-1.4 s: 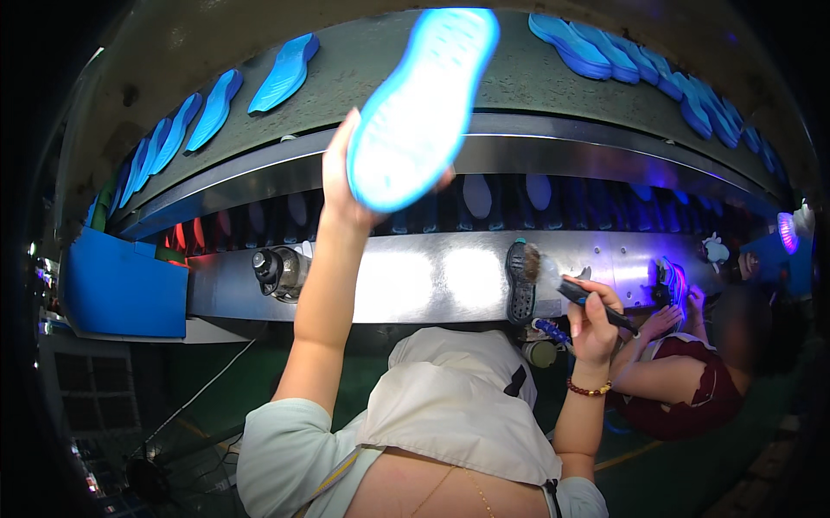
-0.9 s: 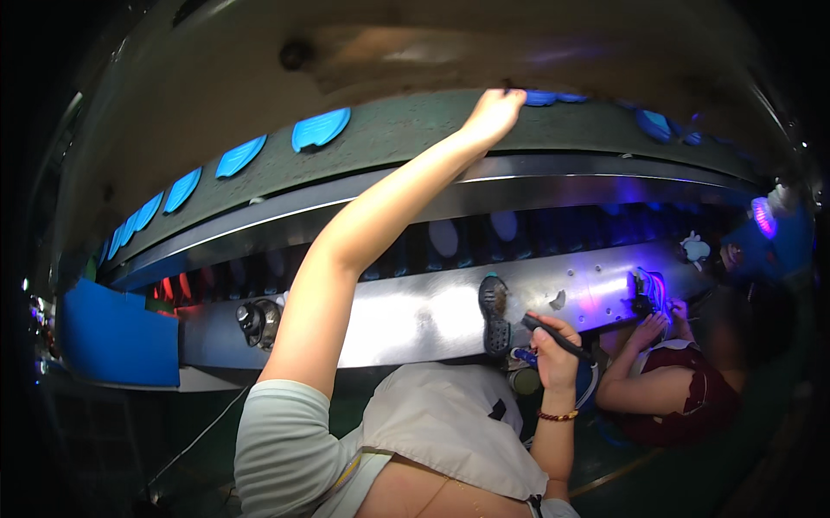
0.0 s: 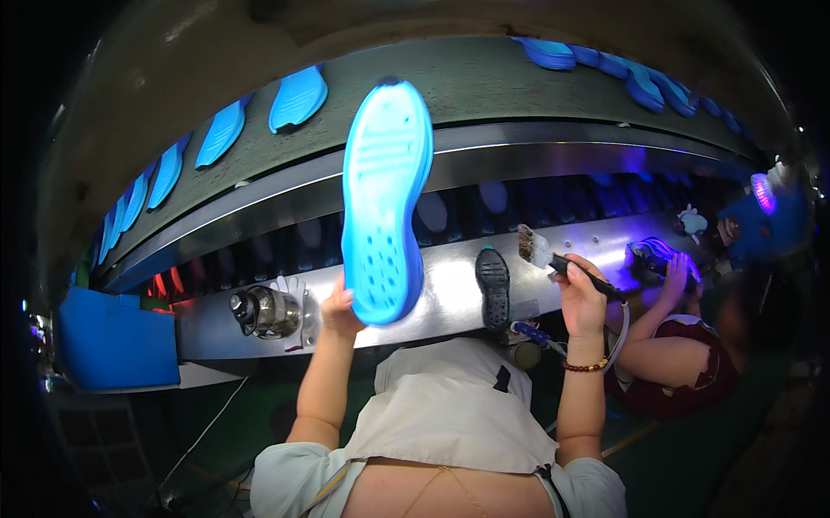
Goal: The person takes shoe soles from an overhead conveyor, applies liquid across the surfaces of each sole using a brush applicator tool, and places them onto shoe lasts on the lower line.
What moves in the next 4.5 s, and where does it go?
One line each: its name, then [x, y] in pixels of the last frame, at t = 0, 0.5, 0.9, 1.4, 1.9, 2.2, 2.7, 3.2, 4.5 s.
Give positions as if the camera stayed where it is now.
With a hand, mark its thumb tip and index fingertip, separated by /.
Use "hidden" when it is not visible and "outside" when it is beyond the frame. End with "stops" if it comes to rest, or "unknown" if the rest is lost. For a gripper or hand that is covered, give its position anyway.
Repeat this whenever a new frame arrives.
blue shoe sole: [385, 201] [454, 297] [411, 269] [443, 272] [380, 233] [376, 229] [397, 222] [471, 222] [451, 277]
black-handled brush applicator: [568, 267] [501, 239] [489, 348] [501, 280] [518, 302] [524, 306] [532, 327] [502, 326] [540, 334]
left hand: [346, 282]/[387, 239] [399, 267]/[474, 264] [366, 244]/[437, 237] [377, 241]/[457, 229] [322, 237]/[415, 194] [313, 225]/[407, 181] [318, 210]/[422, 173] [417, 252]/[458, 233] [396, 233]/[429, 247]
right hand: [572, 269]/[566, 255] [495, 243]/[491, 230] [478, 347]/[473, 334] [496, 298]/[488, 282] [498, 313]/[494, 295] [507, 322]/[504, 304] [517, 329]/[510, 314] [501, 337]/[493, 318] [538, 346]/[532, 323]

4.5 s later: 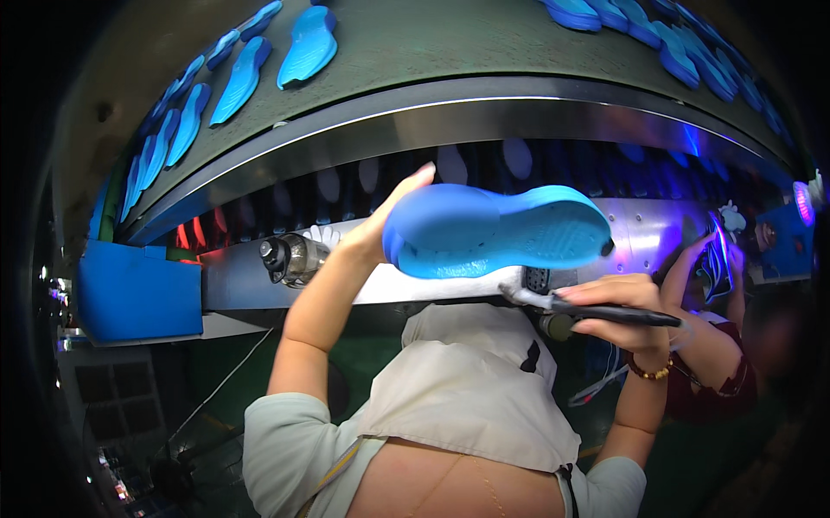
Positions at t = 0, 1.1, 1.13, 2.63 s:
blue shoe sole: [495, 233] [475, 185] [472, 186] [544, 252]
black-handled brush applicator: [584, 310] [559, 322] [560, 327] [572, 314]
left hand: [436, 181]/[471, 200] [398, 153]/[496, 142] [394, 150]/[494, 139] [519, 211]/[535, 230]
right hand: [579, 322]/[577, 296] [554, 322]/[547, 309] [549, 333]/[542, 321] [560, 323]/[547, 313]

